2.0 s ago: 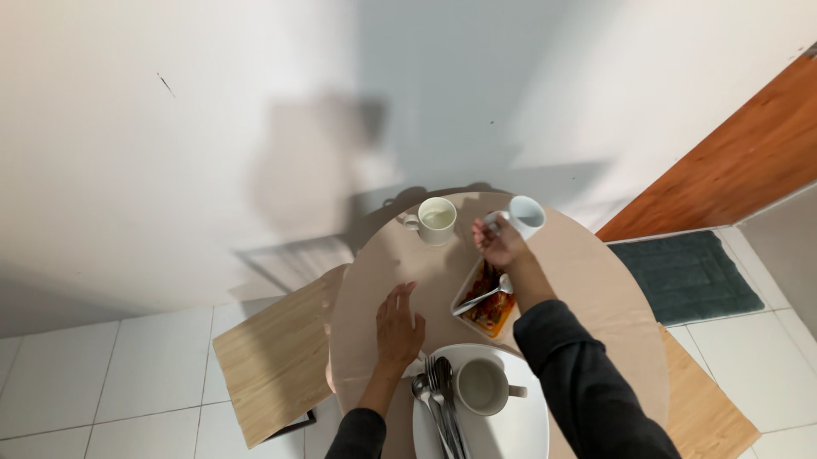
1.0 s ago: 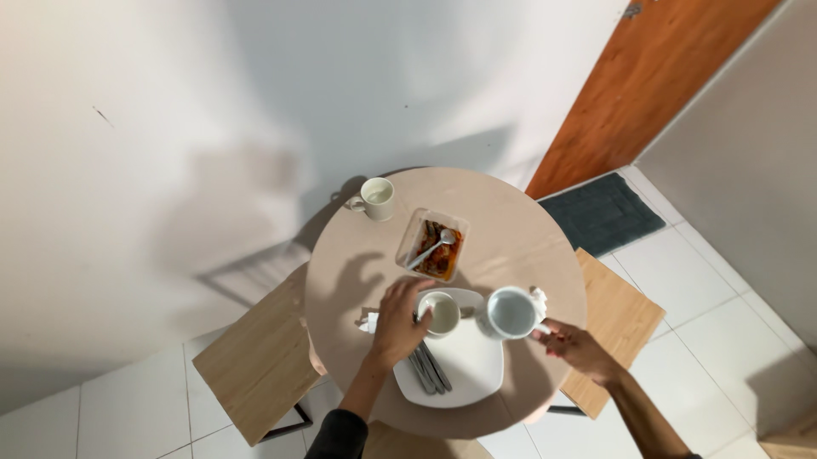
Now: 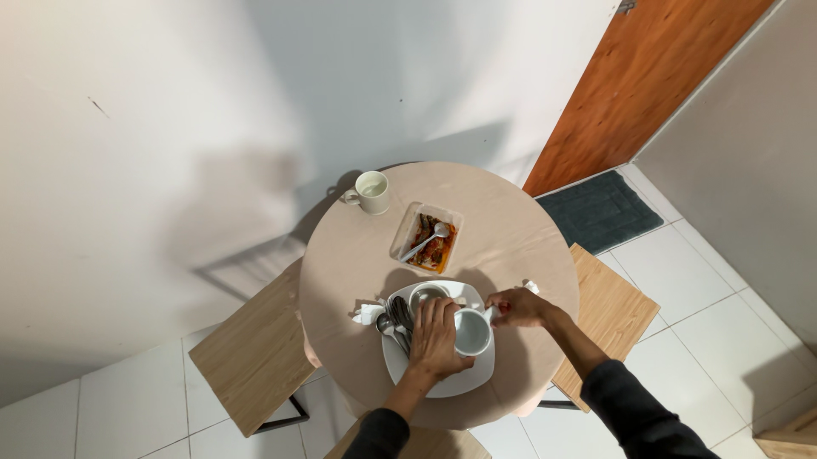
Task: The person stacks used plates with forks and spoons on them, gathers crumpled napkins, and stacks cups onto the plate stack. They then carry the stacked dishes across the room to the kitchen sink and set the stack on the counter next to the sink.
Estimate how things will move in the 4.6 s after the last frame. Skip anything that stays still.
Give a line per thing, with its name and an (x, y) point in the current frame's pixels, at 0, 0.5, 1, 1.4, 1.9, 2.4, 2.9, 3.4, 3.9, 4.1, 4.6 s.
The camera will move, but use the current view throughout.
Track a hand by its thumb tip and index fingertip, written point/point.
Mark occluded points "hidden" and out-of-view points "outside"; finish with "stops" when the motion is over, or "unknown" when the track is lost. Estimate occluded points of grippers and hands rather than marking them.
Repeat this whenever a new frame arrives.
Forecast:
large cream mug: (371, 191) (371, 191) (371, 191) (371, 191) (371, 191) (371, 191) (371, 191) (376, 194) (376, 189) (390, 212) (443, 328)
left hand: (471, 359)/(456, 307) (425, 332)/(434, 280) (423, 328)/(431, 278) (417, 333)/(425, 271) (377, 270)/(366, 229) (343, 252)/(324, 222) (337, 263)/(317, 237) (348, 264)/(324, 245) (359, 250)/(335, 221) (373, 271)/(347, 249) (429, 373)/(428, 353)
right hand: (493, 328)/(490, 313) (480, 311)/(473, 298) (480, 306)/(472, 293) (478, 301)/(465, 288) (455, 242)/(442, 229) (361, 218)/(356, 203) (328, 200)/(338, 188) (357, 196)/(354, 209) (381, 201)/(382, 217) (405, 226)/(413, 247) (479, 354)/(465, 367)

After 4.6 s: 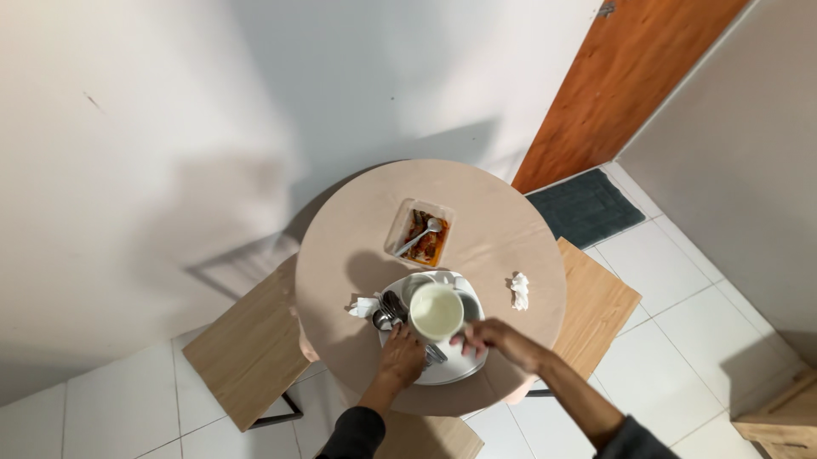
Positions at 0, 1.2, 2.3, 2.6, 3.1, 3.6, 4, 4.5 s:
large cream mug: (437, 312) (445, 356) (443, 348) stops
bunch of forks and spoons: (400, 321) (394, 323) (410, 350) (412, 352) (403, 331) stops
left hand: (424, 357)/(422, 339) (415, 372)/(420, 335) (421, 324)/(428, 315) (426, 324)/(433, 315) (395, 349)/(379, 328) (403, 337)/(388, 315) (390, 311)/(379, 314) (390, 309)/(384, 312)
right hand: (471, 332)/(458, 346) (480, 372)/(465, 383) (476, 357)/(472, 371) (475, 351)/(469, 352) (503, 321)/(501, 315) (489, 333)/(488, 327) (495, 328)/(487, 327) (492, 326)/(481, 328)

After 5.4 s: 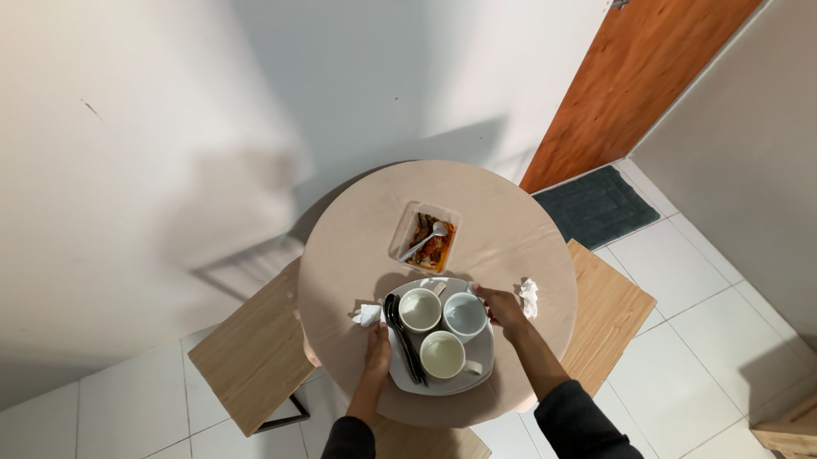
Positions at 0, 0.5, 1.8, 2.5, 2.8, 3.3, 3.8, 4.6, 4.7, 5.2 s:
pale blue-white mug with blue print: (465, 315) (466, 313) (466, 315) (469, 313) (470, 310) (476, 286) (510, 290) (573, 328) (581, 327) (629, 338)
large cream mug: (443, 354) (443, 354) (443, 354) (445, 351) (446, 349) (451, 336) (480, 366) (546, 445) (557, 447) outside
beige mug: (420, 310) (420, 310) (420, 310) (423, 306) (425, 303) (423, 282) (441, 289) (487, 334) (497, 333) (544, 337)
stack of white plates: (439, 337) (439, 337) (439, 337) (440, 332) (441, 330) (442, 319) (469, 344) (523, 410) (532, 411) (573, 423)
bunch of forks and spoons: (405, 339) (405, 339) (405, 339) (406, 334) (406, 331) (402, 317) (418, 338) (455, 399) (464, 401) (505, 404)
left hand: (383, 317)/(382, 316) (385, 316)/(385, 320) (374, 310)/(377, 310) (375, 304)/(382, 306) (375, 298)/(381, 304) (360, 283)/(392, 284) (338, 300)/(395, 292) (348, 348)/(423, 333) (355, 355)/(427, 329) (403, 343)/(454, 328)
right hand: (475, 285)/(474, 300) (474, 285)/(473, 293) (504, 304)/(481, 305) (496, 307)/(477, 301) (497, 301)/(475, 301) (524, 275)/(487, 275) (594, 282)/(527, 282) (712, 337)/(584, 318) (728, 340)/(594, 318) (801, 368)/(645, 332)

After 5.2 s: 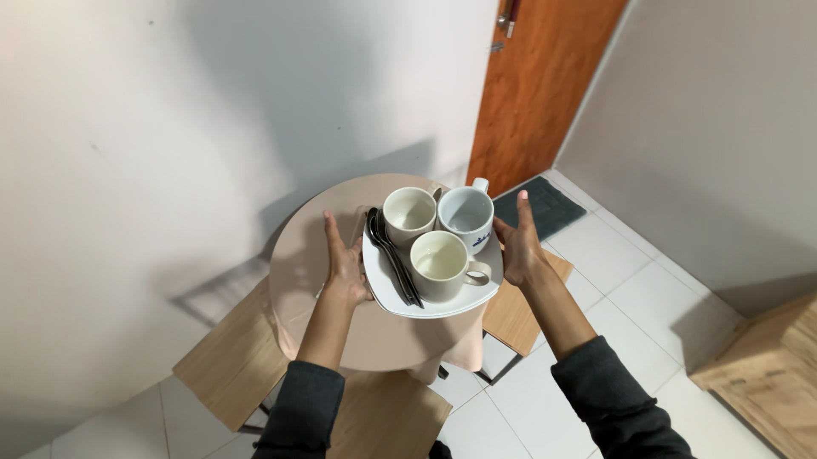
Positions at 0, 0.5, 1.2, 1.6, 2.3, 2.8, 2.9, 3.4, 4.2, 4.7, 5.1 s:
pale blue-white mug with blue print: (466, 217) (529, 263) outside outside hidden hidden hidden hidden hidden hidden hidden
large cream mug: (439, 264) (480, 304) outside outside hidden hidden hidden hidden hidden hidden hidden
beige mug: (410, 214) (467, 242) (724, 427) outside hidden hidden hidden hidden hidden hidden hidden
stack of white plates: (431, 259) (475, 295) outside outside hidden hidden hidden hidden hidden hidden hidden
bunch of forks and spoons: (392, 255) (433, 280) (647, 436) outside hidden hidden hidden hidden hidden hidden hidden
left hand: (324, 216)/(369, 236) (380, 215)/(429, 246) (635, 332)/(635, 373) outside unknown
right hand: (525, 196)/(481, 217) (582, 277)/(552, 273) outside outside unknown

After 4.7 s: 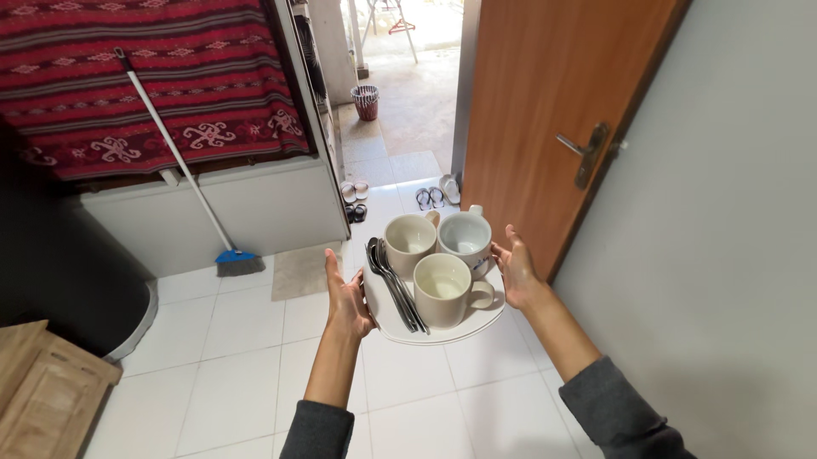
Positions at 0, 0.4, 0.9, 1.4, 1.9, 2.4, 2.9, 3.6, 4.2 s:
pale blue-white mug with blue print: (465, 240) (470, 187) (458, 155) (420, 106) (409, 92) (416, 66) (414, 53) (385, 38) (376, 30)
large cream mug: (442, 288) (452, 227) (442, 187) (403, 131) (394, 115) (405, 88) (406, 73) (377, 53) (367, 45)
beige mug: (410, 241) (424, 190) (421, 157) (389, 105) (382, 92) (392, 68) (392, 56) (366, 39) (358, 32)
stack of white plates: (434, 284) (446, 224) (436, 185) (399, 130) (390, 114) (401, 86) (402, 72) (373, 53) (365, 44)
bunch of forks and spoons: (396, 284) (413, 225) (410, 184) (378, 127) (371, 112) (384, 86) (387, 73) (360, 53) (352, 44)
left hand: (325, 254)/(374, 264) (358, 193)/(391, 211) (364, 153)/(395, 174) (340, 98)/(369, 120) (337, 85)/(365, 107) (353, 64)/(375, 85) (358, 54)/(377, 72) (336, 35)/(354, 51) (330, 26)/(347, 42)
right hand: (510, 228)/(477, 244) (508, 174)/(479, 194) (491, 145)/(472, 166) (452, 94)/(434, 117) (438, 82)/(422, 104) (439, 54)/(422, 74) (436, 43)/(421, 61) (402, 28)/(393, 47) (392, 24)/(384, 41)

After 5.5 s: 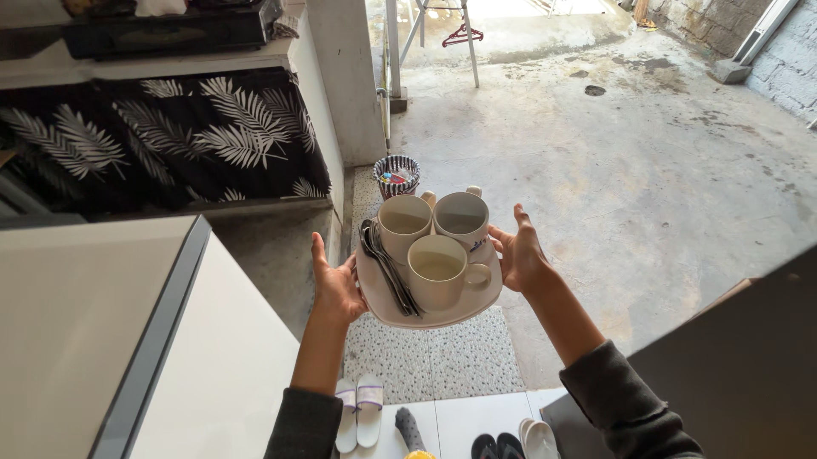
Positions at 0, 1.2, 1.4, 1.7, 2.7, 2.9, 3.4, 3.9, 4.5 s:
pale blue-white mug with blue print: (461, 219) (344, 100) (329, 82) (312, 67) (210, 76) (187, 72) (147, 56) (95, 29) outside
large cream mug: (437, 270) (335, 134) (326, 115) (316, 98) (222, 102) (199, 98) (160, 80) (109, 52) (38, 16)
beige mug: (405, 222) (307, 108) (296, 92) (283, 80) (184, 91) (161, 87) (120, 70) (67, 41) outside
stack of white plates: (429, 268) (329, 134) (321, 116) (311, 100) (216, 104) (195, 100) (156, 82) (104, 55) (32, 17)
bunch of forks and spoons: (388, 266) (303, 137) (296, 120) (289, 108) (196, 112) (174, 108) (135, 91) (81, 61) (4, 23)
left hand: (311, 236)/(369, 246) (246, 116)/(288, 132) (241, 104)/(279, 117) (237, 96)/(269, 106) (144, 106)/(175, 112) (119, 102)/(152, 105) (76, 83)/(114, 90) (16, 49)/(59, 60) outside
right hand: (520, 206)/(479, 224) (375, 83)/(350, 106) (356, 61)/(334, 89) (335, 45)/(317, 74) (227, 55)/(216, 85) (204, 52)/(194, 81) (163, 35)/(155, 64) (113, 10)/(105, 39) outside/(39, 7)

